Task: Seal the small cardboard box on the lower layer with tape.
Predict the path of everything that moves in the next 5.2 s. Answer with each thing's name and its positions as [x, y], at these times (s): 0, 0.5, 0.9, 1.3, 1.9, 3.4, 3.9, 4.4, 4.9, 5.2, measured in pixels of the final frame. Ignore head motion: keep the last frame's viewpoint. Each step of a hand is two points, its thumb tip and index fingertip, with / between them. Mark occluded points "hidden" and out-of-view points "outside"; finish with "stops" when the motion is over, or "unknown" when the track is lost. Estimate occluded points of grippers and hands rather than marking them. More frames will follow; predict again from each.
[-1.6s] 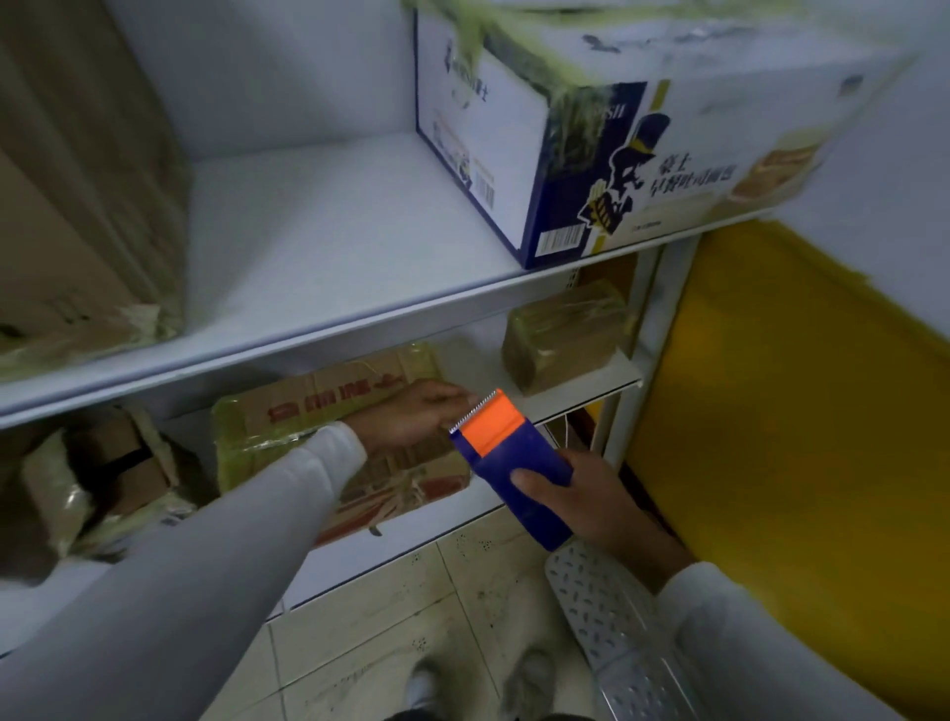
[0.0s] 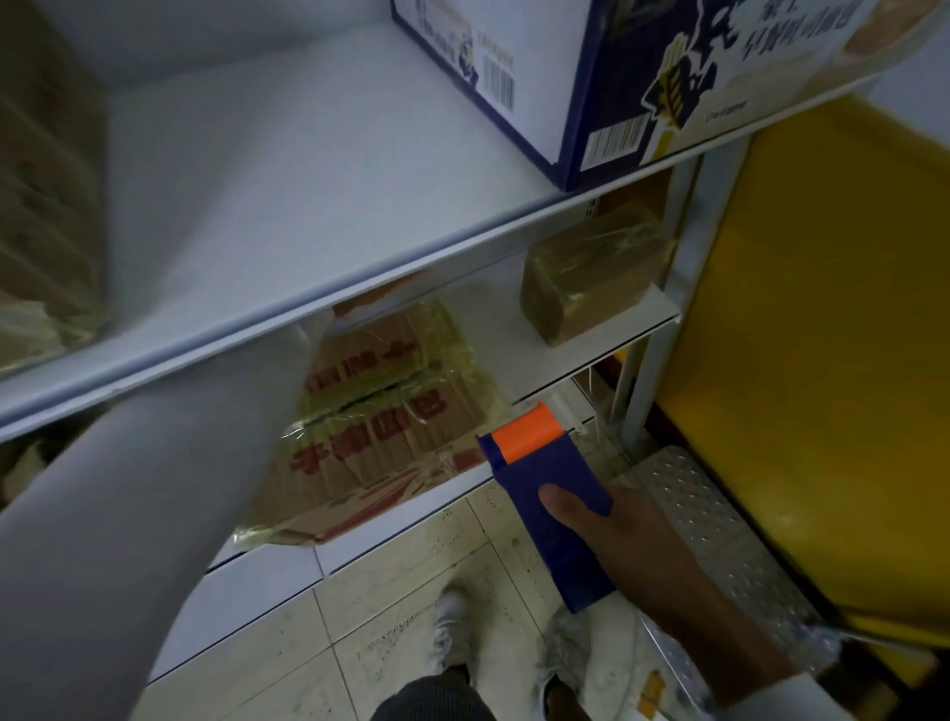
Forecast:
blue and orange tape dispenser: [549, 502] [535, 477] [532, 483] [526, 479] [528, 475] [560, 467] [582, 458] [578, 461] [458, 506] [423, 526]
cardboard box with red characters: [371, 424] [371, 424] [378, 426] [382, 427] [342, 398] [343, 406] [427, 372] [477, 357] [469, 350] [469, 350]
right hand: [544, 488]/[557, 528] [526, 461]/[537, 497] [517, 467]/[532, 504] [518, 469]/[526, 503] [522, 461]/[530, 494] [549, 451]/[562, 483] [570, 447]/[581, 469] [572, 461]/[574, 479] [455, 507]/[466, 521] [423, 530]/[441, 558]

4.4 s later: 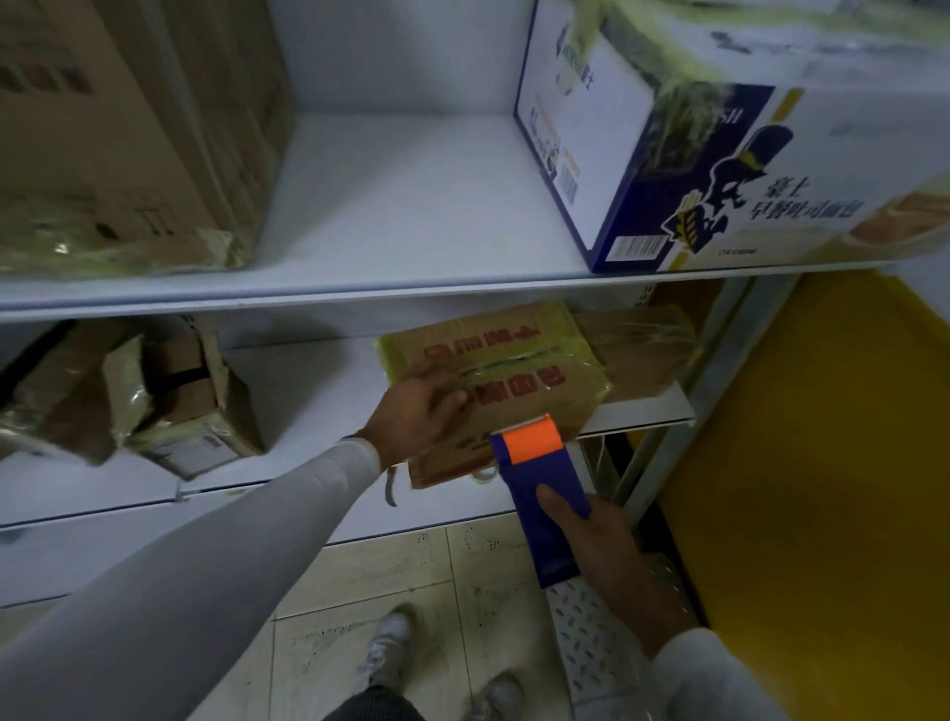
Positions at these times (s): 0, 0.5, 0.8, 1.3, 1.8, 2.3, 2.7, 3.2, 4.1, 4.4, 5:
blue and orange tape dispenser: [545, 495] [433, 492] [399, 497] [391, 513] [400, 515] [402, 500] [417, 514] [409, 479] [411, 480] [414, 474] [427, 538]
left hand: [466, 393]/[473, 385] [401, 423]/[388, 450] [377, 418]/[378, 440] [372, 439]/[372, 450] [374, 440]/[386, 443] [362, 404]/[372, 405] [370, 334]/[363, 339] [380, 323]/[374, 331] [396, 341]/[388, 313] [392, 390]/[411, 374] [388, 382]/[413, 373]
right hand: [539, 490]/[537, 512] [430, 490]/[435, 508] [398, 500]/[404, 527] [386, 512]/[400, 541] [391, 513]/[404, 542] [394, 499]/[402, 527] [412, 501]/[413, 533] [409, 458]/[413, 494] [404, 468]/[412, 504] [413, 462]/[429, 501] [418, 523]/[423, 562]

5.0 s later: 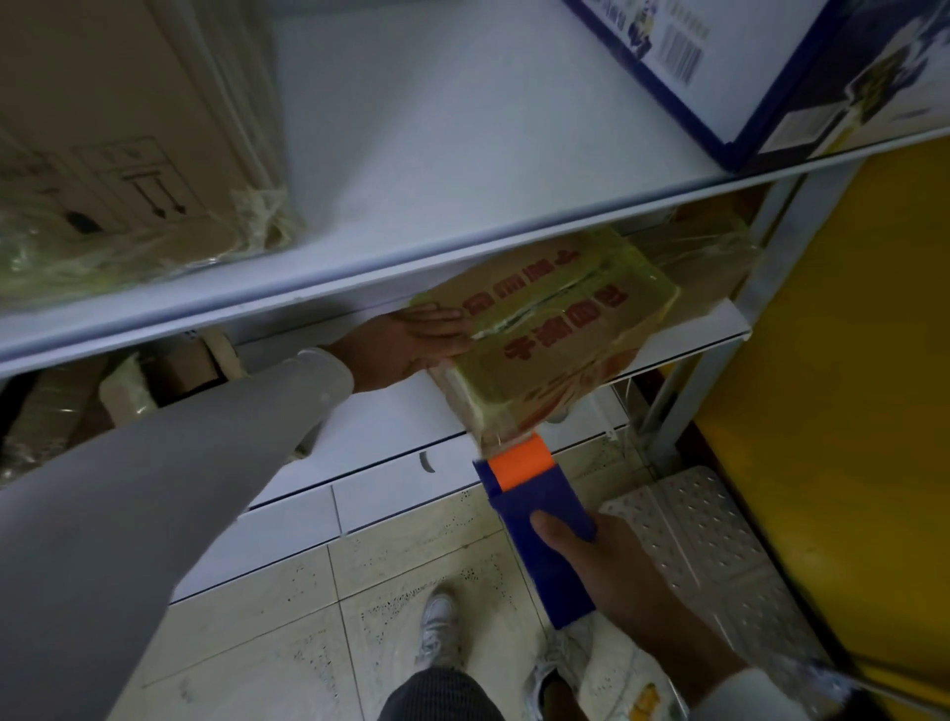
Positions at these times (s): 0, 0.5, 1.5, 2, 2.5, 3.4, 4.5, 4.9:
blue and orange tape dispenser: [542, 525] [528, 500] [548, 509] [443, 521] [332, 512] [412, 492] [409, 497] [390, 511]
small cardboard box with yellowish taped flaps: [175, 379] [175, 379] [175, 379] [175, 379] [151, 431] [232, 448] [215, 437] [233, 438]
left hand: [446, 356]/[468, 340] [495, 411]/[516, 368] [499, 415]/[480, 358] [229, 505]/[195, 461] [191, 481]/[151, 407] [266, 489]/[234, 432] [254, 493]/[257, 442] [260, 512]/[267, 451]
right hand: [534, 513]/[539, 549] [516, 479]/[535, 518] [538, 498]/[574, 536] [425, 517]/[458, 539] [317, 501]/[348, 543] [396, 483]/[416, 505] [395, 489]/[415, 516] [377, 501]/[400, 532]

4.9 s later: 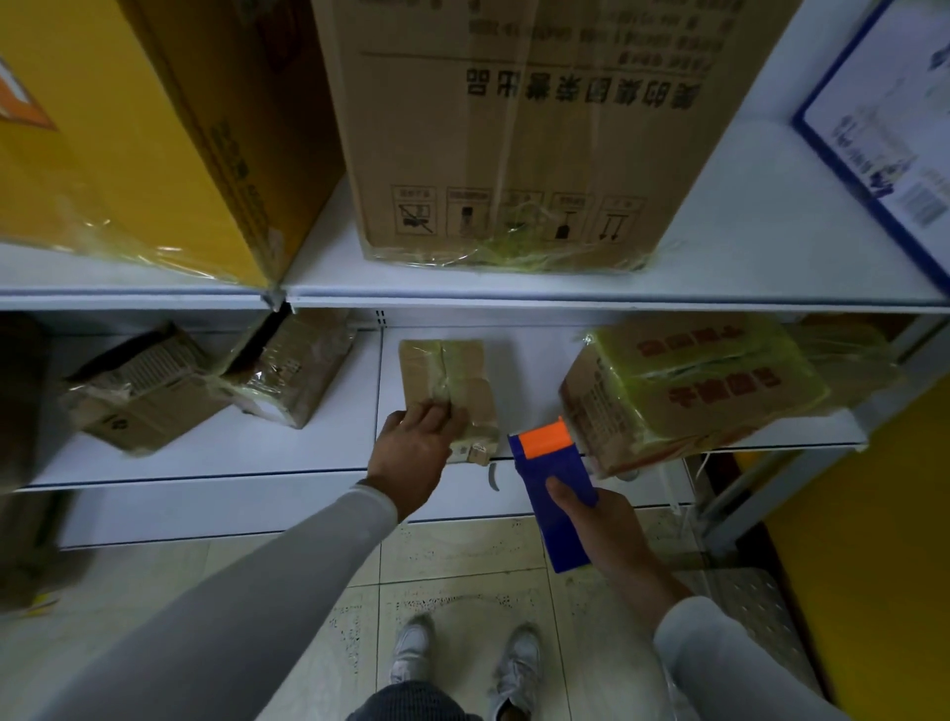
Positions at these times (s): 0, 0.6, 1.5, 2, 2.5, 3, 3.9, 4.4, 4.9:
blue and orange tape dispenser: [555, 492] [577, 494] [570, 489] [536, 477] [499, 481] [496, 476] [551, 375] [540, 387] [525, 401]
small cardboard box with yellowish taped flaps: [448, 397] [450, 395] [420, 408] [436, 406] [426, 400] [426, 400] [426, 400] [426, 400] [418, 400]
left hand: [439, 463]/[457, 416] [483, 427]/[472, 412] [456, 440]/[442, 403] [446, 415]/[451, 400] [424, 438]/[436, 450] [425, 445]/[440, 460] [338, 376]/[345, 385] [366, 387]/[364, 406] [385, 381]/[380, 403]
right hand: [549, 480]/[557, 513] [571, 483]/[573, 512] [563, 480]/[566, 504] [538, 474]/[550, 495] [495, 486]/[507, 488] [489, 477]/[499, 482] [543, 377]/[546, 376] [528, 386]/[543, 394] [510, 401]/[522, 403]

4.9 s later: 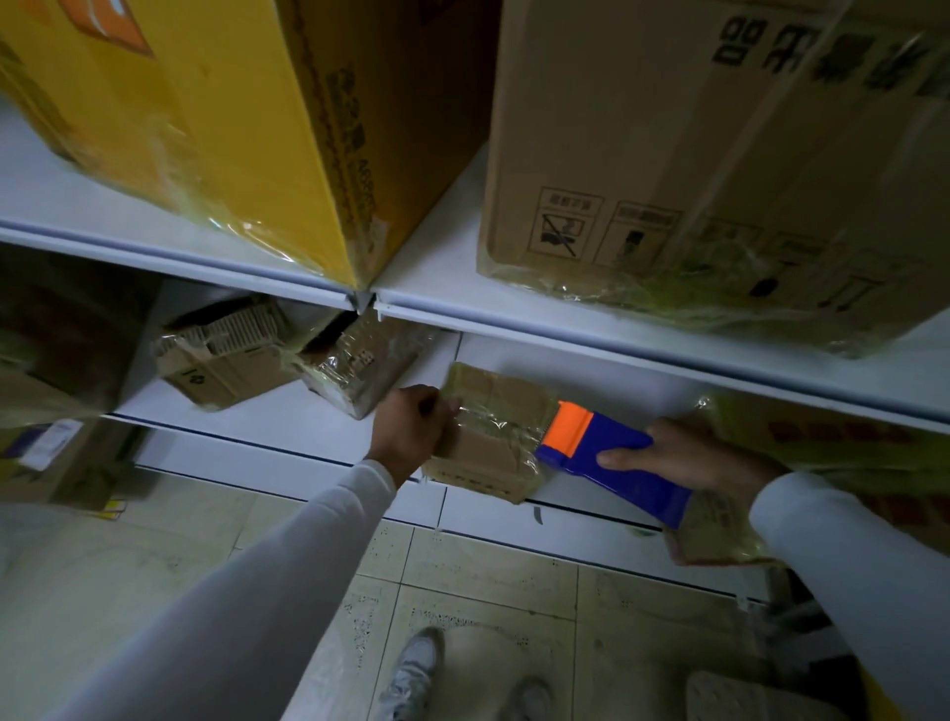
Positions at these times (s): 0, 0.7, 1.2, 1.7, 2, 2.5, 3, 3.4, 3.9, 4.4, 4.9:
blue and orange tape dispenser: [613, 461] [614, 496] [540, 519] [579, 519] [590, 526] [623, 536] [597, 569] [579, 568] [614, 624] [595, 600] [572, 591]
small cardboard box with yellowish taped flaps: [490, 433] [446, 428] [443, 428] [443, 431] [448, 437] [497, 447] [492, 444] [492, 444] [492, 444] [492, 444] [494, 465]
left hand: [457, 399]/[447, 422] [482, 415]/[495, 376] [508, 423]/[496, 382] [530, 434]/[504, 372] [478, 444]/[470, 380] [528, 432]/[515, 398] [564, 479]/[567, 498] [563, 466]/[551, 488] unknown
right hand: [596, 459]/[607, 460] [596, 488]/[603, 488] [519, 504]/[559, 519] [566, 501]/[601, 538] [580, 511]/[615, 559] [613, 526]/[633, 565] [589, 568]/[616, 604] [580, 575]/[589, 598] [610, 606]/[613, 654] [592, 577]/[594, 626] [571, 564]/[573, 614]

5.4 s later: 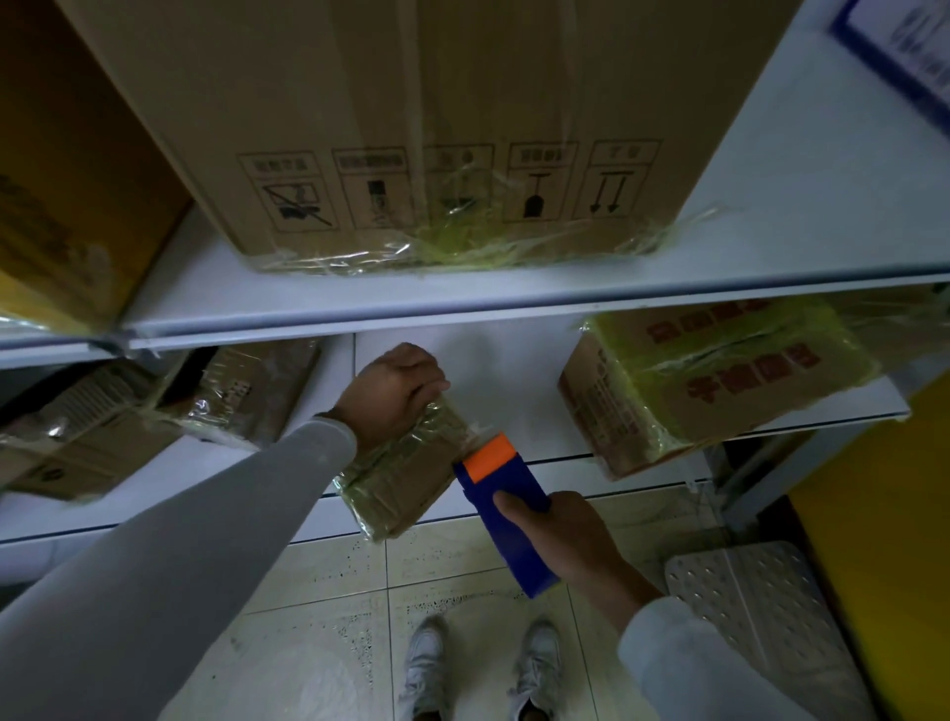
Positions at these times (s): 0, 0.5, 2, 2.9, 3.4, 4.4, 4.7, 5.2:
blue and orange tape dispenser: [508, 511] [500, 501] [522, 500] [537, 491] [543, 521] [573, 505] [542, 483] [533, 476]
small cardboard box with yellowish taped flaps: [401, 465] [389, 436] [388, 424] [414, 432] stops
left hand: [440, 382]/[438, 380] [476, 440]/[477, 426] [382, 371]/[360, 360] [373, 394]/[330, 377] [487, 443]/[498, 445] [425, 328]/[422, 345] [417, 313]/[414, 320] [417, 332]/[410, 355]
right hand: [498, 490]/[527, 533] [487, 480]/[512, 523] [510, 480]/[542, 525] [531, 485]/[565, 515] [543, 530]/[562, 534] [571, 500]/[573, 516] [530, 468]/[543, 502] [521, 457]/[533, 490]

